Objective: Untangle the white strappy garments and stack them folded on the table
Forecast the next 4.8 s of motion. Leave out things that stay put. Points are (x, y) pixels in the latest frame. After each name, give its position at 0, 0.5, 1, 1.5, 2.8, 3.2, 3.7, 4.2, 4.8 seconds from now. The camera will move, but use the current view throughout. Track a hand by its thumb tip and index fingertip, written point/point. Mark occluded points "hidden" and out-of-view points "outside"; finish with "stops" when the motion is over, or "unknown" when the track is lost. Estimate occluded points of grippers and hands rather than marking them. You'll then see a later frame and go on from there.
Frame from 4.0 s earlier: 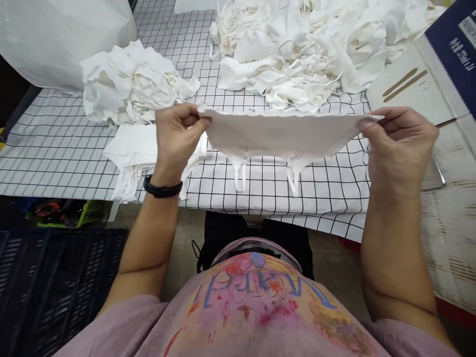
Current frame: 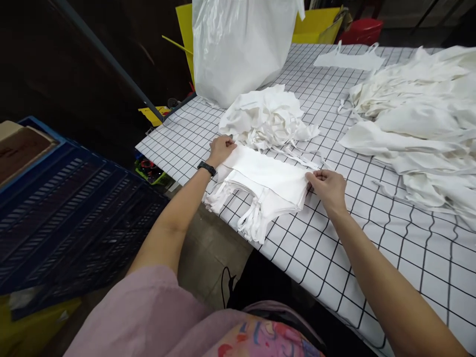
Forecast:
left hand: (235, 147)/(233, 148) (231, 156)/(233, 144) (224, 186)/(216, 187) (216, 200)/(212, 203) (212, 204)/(212, 207) (215, 190)/(214, 188) (262, 116)/(264, 103) (250, 109)/(252, 99) (248, 87)/(244, 90)
right hand: (307, 175)/(309, 180) (307, 176)/(309, 169) (276, 181)/(273, 175) (232, 180)/(231, 168) (233, 181)/(231, 167) (258, 183)/(253, 177) (300, 219)/(287, 214) (269, 123)/(259, 117) (274, 92)/(272, 93)

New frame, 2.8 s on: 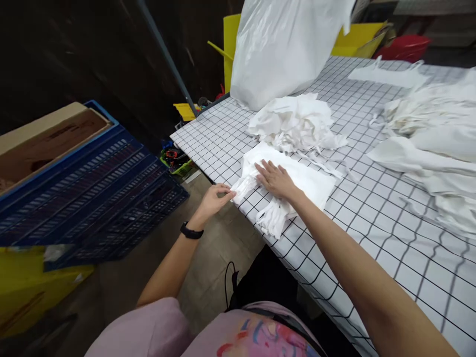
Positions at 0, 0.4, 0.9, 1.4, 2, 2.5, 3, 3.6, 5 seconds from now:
white strappy camisole: hidden hidden hidden (295, 108) (291, 104) (305, 87) (348, 108) outside (417, 317)
left hand: (236, 192)/(234, 196) (241, 180)/(240, 178) (293, 118)/(296, 107) (283, 111)/(285, 103) (285, 91)/(280, 93) (301, 99)/(296, 96) (380, 89)/(367, 82) outside/(460, 276) (358, 312)/(362, 312)
right hand: (257, 175)/(255, 163) (283, 179)/(278, 173) (322, 217)/(308, 212) (299, 126)/(290, 119) (310, 97)/(307, 98) (329, 52)/(333, 46) (413, 44)/(410, 68) outside (456, 329)/(434, 311)

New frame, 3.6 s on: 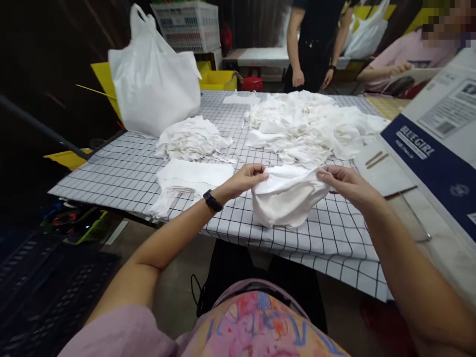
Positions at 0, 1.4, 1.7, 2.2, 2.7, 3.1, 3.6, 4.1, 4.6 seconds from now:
white strappy camisole: (289, 193) (285, 216) (288, 215) (293, 211) (302, 203) (294, 197) (293, 201) (287, 180) (275, 211)
left hand: (273, 178)/(268, 181) (264, 234)/(266, 232) (253, 219)/(258, 220) (258, 198)/(258, 201) (258, 197)/(253, 205) (245, 181)/(242, 186) (238, 207)/(232, 210) (233, 184)/(233, 190) (240, 196)/(241, 198)
right hand: (315, 176)/(314, 182) (297, 210)/(292, 209) (301, 199)/(297, 200) (311, 194)/(312, 198) (342, 177)/(344, 184) (333, 180)/(334, 184) (344, 194)/(351, 202) (337, 192)/(335, 191) (308, 200)/(311, 204)

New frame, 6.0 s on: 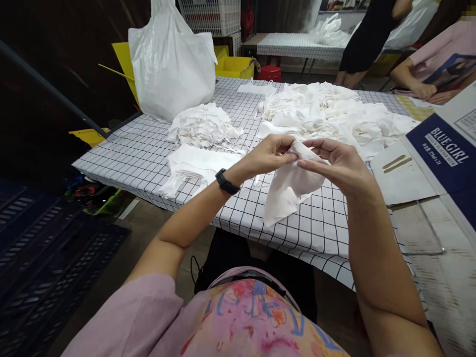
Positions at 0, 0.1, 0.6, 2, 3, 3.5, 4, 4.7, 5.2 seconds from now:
white strappy camisole: (292, 183) (290, 180) (346, 154) (347, 134) (268, 225) (282, 258) (321, 238) (285, 186) (287, 185)
left hand: (309, 157)/(298, 159) (319, 148)/(306, 148) (281, 183)/(277, 180) (248, 98)/(249, 80) (224, 224)/(227, 223) (213, 233)/(221, 232) (237, 183)/(232, 169) (251, 169)/(254, 162) (255, 190)/(255, 188)
right hand: (297, 163)/(299, 151) (299, 156)/(301, 153) (393, 112)/(392, 104) (452, 116)/outside (320, 270)/(314, 267) unknown

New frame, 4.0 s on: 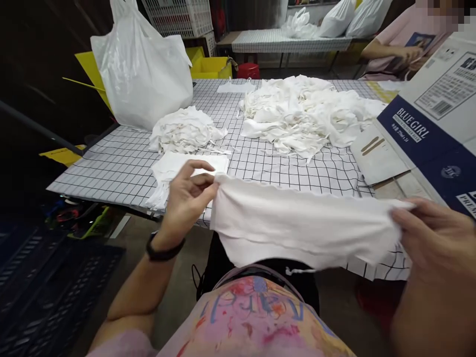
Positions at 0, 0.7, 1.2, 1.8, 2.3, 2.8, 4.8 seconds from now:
white strappy camisole: (305, 226) (274, 181) (274, 180) (274, 183) stops
left hand: (221, 185)/(214, 172) (239, 169)/(241, 161) (245, 188)/(245, 187) (247, 231)/(248, 237) (244, 240)/(246, 244) (242, 248)/(235, 240) (265, 218)/(263, 225)
right hand: (391, 212)/(392, 211) (303, 169)/(306, 172) (280, 202)/(277, 201) (257, 232)/(254, 234) (253, 239)/(251, 244) (246, 245)/(248, 248) unknown

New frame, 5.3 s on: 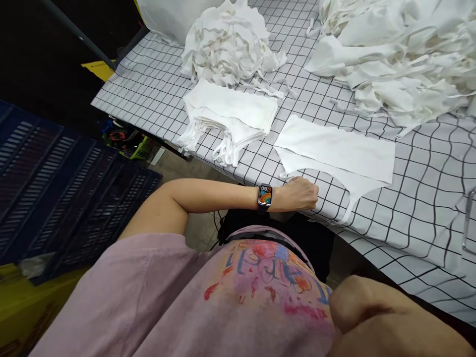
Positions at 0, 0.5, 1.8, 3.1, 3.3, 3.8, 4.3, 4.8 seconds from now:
left hand: (307, 194)/(300, 198) (307, 194)/(300, 200) (299, 205)/(297, 208) (304, 149)/(305, 152) (304, 148)/(305, 152) (307, 149)/(303, 152) (308, 147)/(301, 156) (306, 147)/(300, 158)

